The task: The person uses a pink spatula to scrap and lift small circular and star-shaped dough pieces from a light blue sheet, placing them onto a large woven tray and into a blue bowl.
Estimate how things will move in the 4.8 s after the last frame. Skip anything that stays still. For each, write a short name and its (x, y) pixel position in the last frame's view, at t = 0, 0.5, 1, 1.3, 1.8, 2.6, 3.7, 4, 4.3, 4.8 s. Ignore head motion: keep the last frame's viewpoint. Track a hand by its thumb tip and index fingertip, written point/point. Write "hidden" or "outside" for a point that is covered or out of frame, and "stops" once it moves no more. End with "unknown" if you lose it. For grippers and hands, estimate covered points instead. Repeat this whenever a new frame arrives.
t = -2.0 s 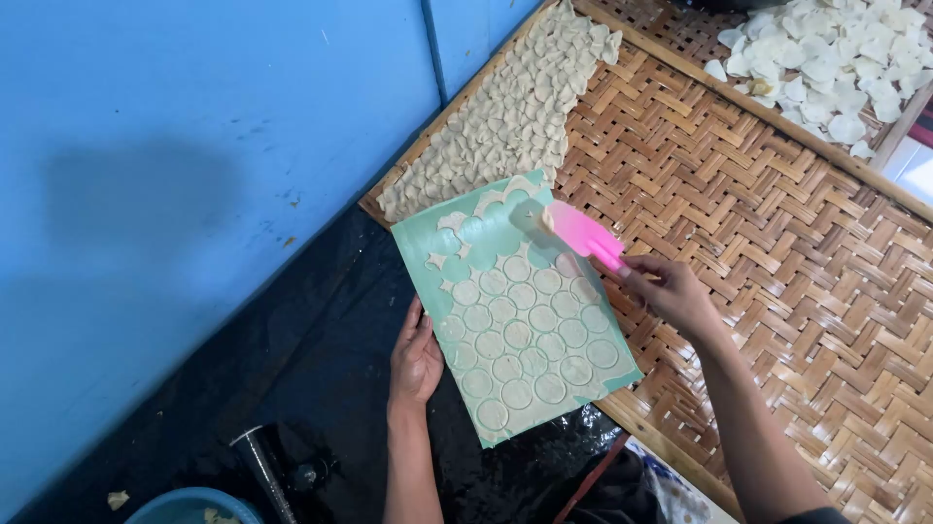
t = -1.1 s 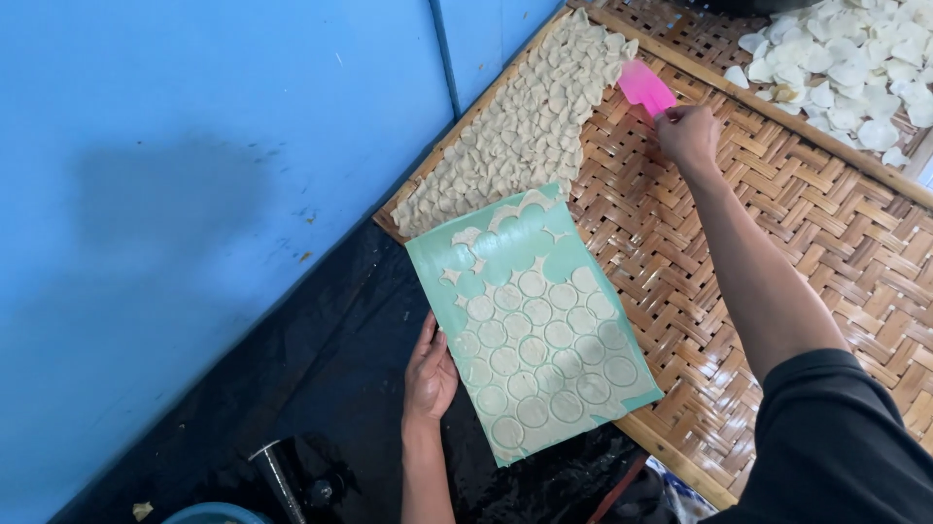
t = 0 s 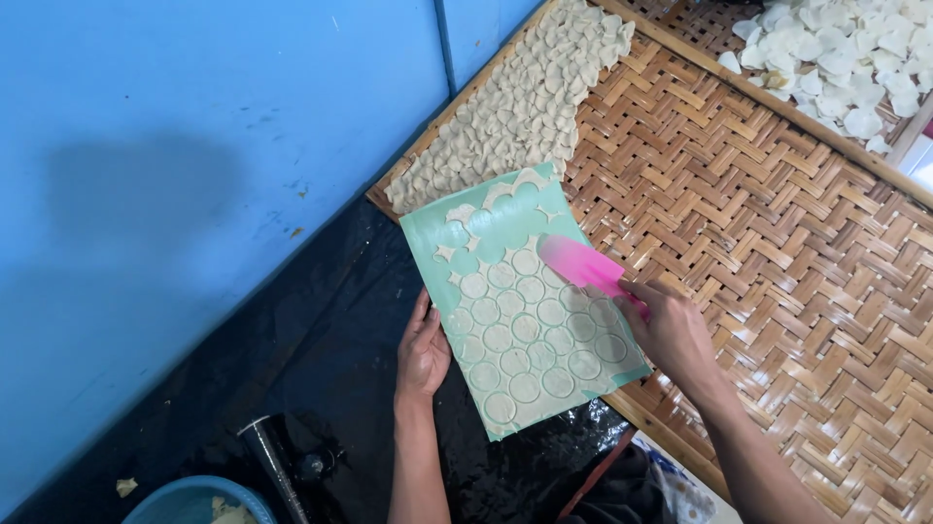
pink spatula: (585, 265) (577, 260) (573, 258) (587, 262) (588, 263) (577, 265) (640, 118) (632, 84) (643, 82) (561, 266)
round dough piece: hidden hidden hidden hidden hidden (545, 254) (607, 96) (609, 60) (612, 64) hidden
right hand: (618, 300)/(622, 286) (607, 295)/(613, 282) (606, 293)/(609, 281) (615, 299)/(621, 285) (616, 297)/(622, 284) (607, 295)/(611, 284) (655, 152)/(657, 147) (645, 117)/(645, 114) (661, 118)/(664, 112) (601, 292)/(602, 282)

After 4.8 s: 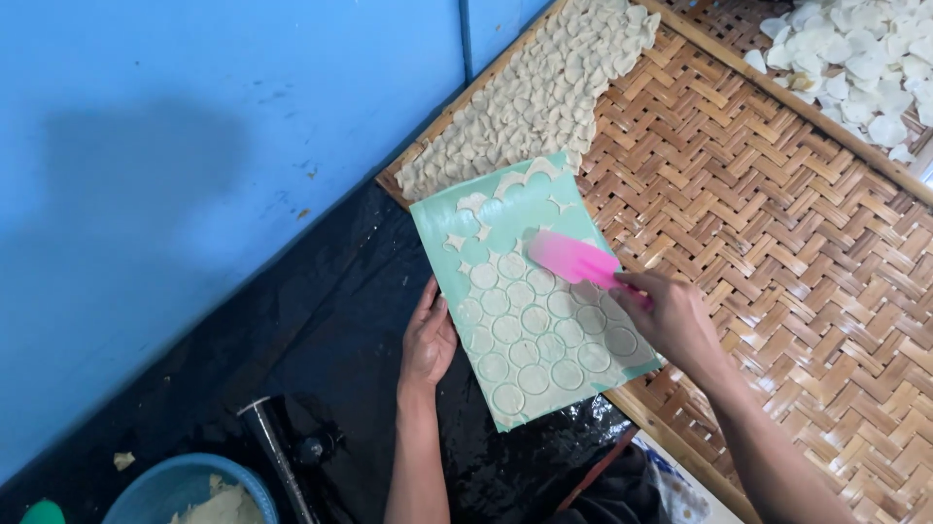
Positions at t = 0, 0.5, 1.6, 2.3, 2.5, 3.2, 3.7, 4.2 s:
pink spatula: (574, 261) (571, 270) (553, 271) (658, 91) (656, 90) (561, 256) (536, 277) (530, 276)
round dough piece: hidden (535, 257) (504, 263) (627, 66) (625, 65) hidden hidden hidden
right hand: (615, 290)/(616, 279) (606, 304)/(611, 292) (598, 302)/(597, 288) (669, 131)/(678, 126) (666, 123)/(674, 118) (606, 288)/(604, 274) (574, 313)/(577, 297) (566, 303)/(569, 290)

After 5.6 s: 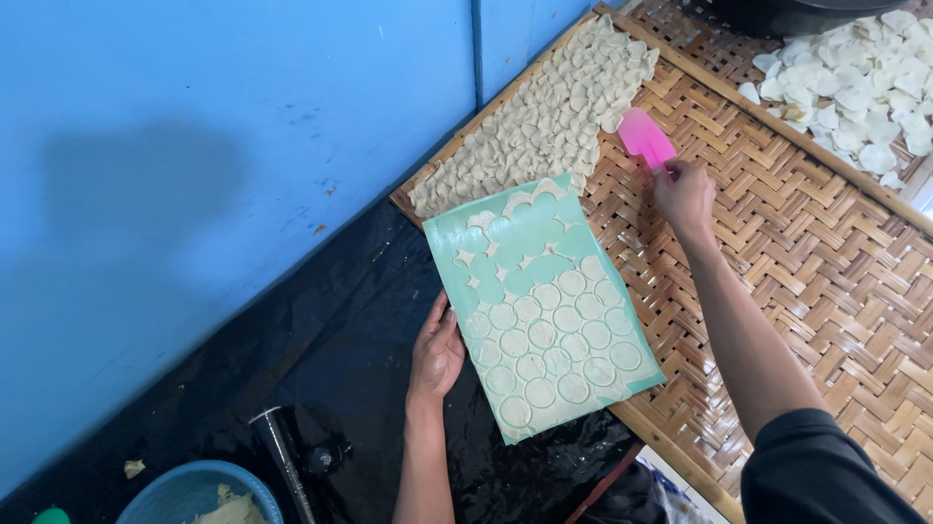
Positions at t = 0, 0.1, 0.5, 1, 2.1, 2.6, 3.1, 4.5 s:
pink spatula: (647, 140) (651, 139) (617, 185) (553, 319) (540, 322) (596, 239) (632, 147) (524, 322)
round dough piece: hidden hidden (499, 318) (499, 318) (495, 320) (560, 221) (605, 125) hidden
right hand: (659, 170)/(666, 167) (660, 171)/(668, 164) (646, 225)/(648, 217) (595, 351)/(597, 338) (585, 348)/(582, 334) (624, 285)/(618, 281) (648, 184)/(649, 179) (562, 355)/(563, 338)

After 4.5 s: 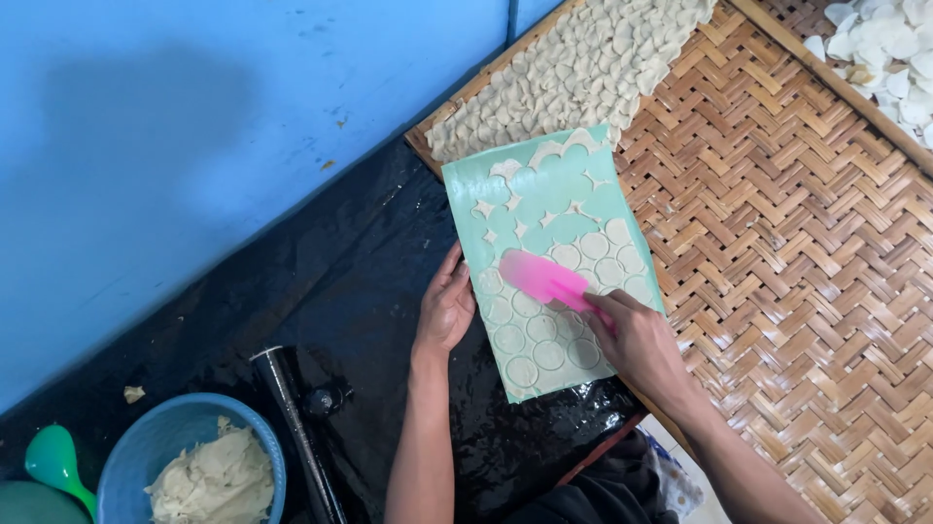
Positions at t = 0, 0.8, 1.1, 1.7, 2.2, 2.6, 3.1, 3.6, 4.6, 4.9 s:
pink spatula: (547, 279) (590, 230) (686, 130) (702, 116) (627, 258) (630, 267) (619, 269) (640, 233) (697, 130) (602, 264)
round dough piece: (512, 272) (548, 210) (657, 101) (657, 96) (657, 96) (657, 96) (657, 96) hidden hidden hidden
round dough piece: hidden hidden hidden hidden (569, 256) (569, 256) (572, 256) (605, 209) (646, 108) (646, 108)
right hand: (584, 316)/(586, 299) (630, 275)/(624, 264) (696, 180)/(701, 169) (715, 161)/(721, 151) (665, 302)/(669, 287) (663, 310)/(669, 296) (654, 307)/(655, 293) (673, 279)/(668, 271) (712, 180)/(724, 165) (650, 301)/(647, 289)

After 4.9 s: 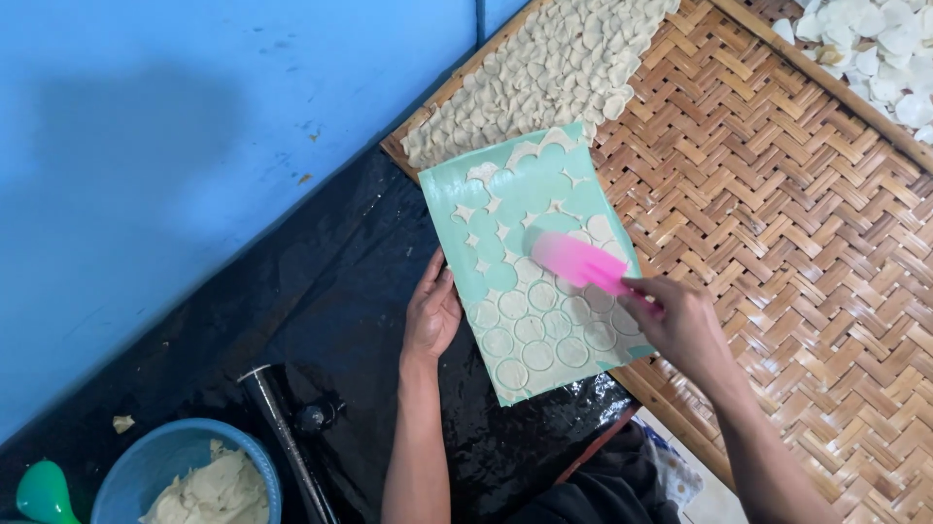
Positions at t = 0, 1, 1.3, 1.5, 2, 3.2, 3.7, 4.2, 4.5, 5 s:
pink spatula: (580, 263) (574, 272) (569, 272) (570, 268) (586, 245) (587, 242) (629, 188) (662, 95) (676, 100) (635, 197)
round dough piece: (528, 271) (529, 266) (524, 264) (526, 256) (546, 226) (544, 220) (598, 160) (629, 69) hidden hidden
right hand: (628, 297)/(626, 286) (619, 305)/(621, 289) (616, 307)/(612, 295) (613, 305)/(610, 297) (623, 290)/(617, 285) (615, 284)/(612, 280) (652, 243)/(646, 236) (677, 135)/(677, 131) (686, 137)/(694, 129) (671, 235)/(675, 221)

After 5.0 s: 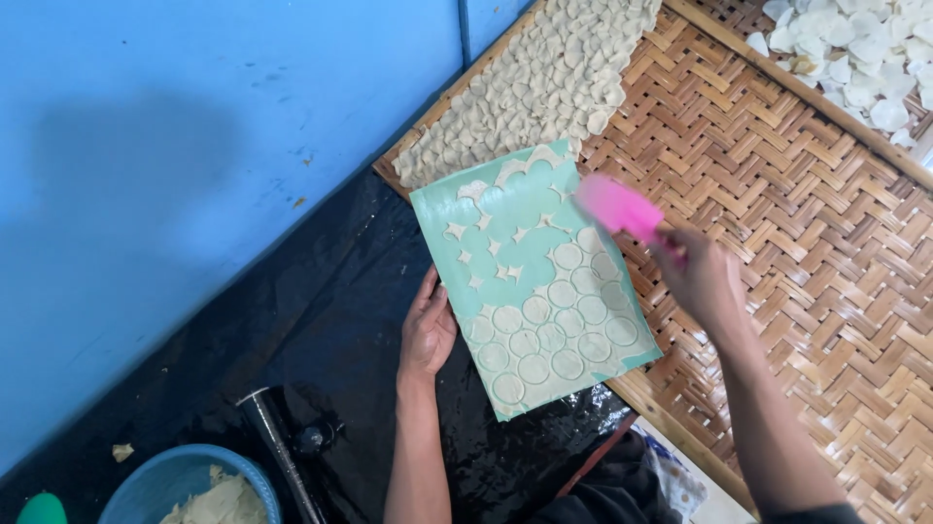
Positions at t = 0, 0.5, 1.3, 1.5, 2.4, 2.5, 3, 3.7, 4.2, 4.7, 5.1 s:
pink spatula: (621, 208) (623, 262) (609, 262) (620, 233) (667, 98) (669, 93) (638, 180) (644, 257) (633, 249) (632, 229) (646, 192)
round dough piece: (567, 256) (567, 256) (564, 251) (579, 215) (628, 78) (628, 78) (628, 78) hidden hidden hidden hidden
round dough piece: hidden hidden hidden hidden (591, 237) (591, 237) (591, 237) (591, 237) (587, 235) (592, 208) (611, 167)
right hand: (657, 244)/(661, 230) (655, 302)/(663, 290) (650, 300)/(647, 286) (656, 277)/(650, 272) (680, 132)/(688, 123) (685, 133)/(691, 123) (668, 224)/(673, 211) (675, 292)/(683, 284) (669, 285)/(673, 274) (662, 272)/(658, 268) (672, 239)/(667, 236)

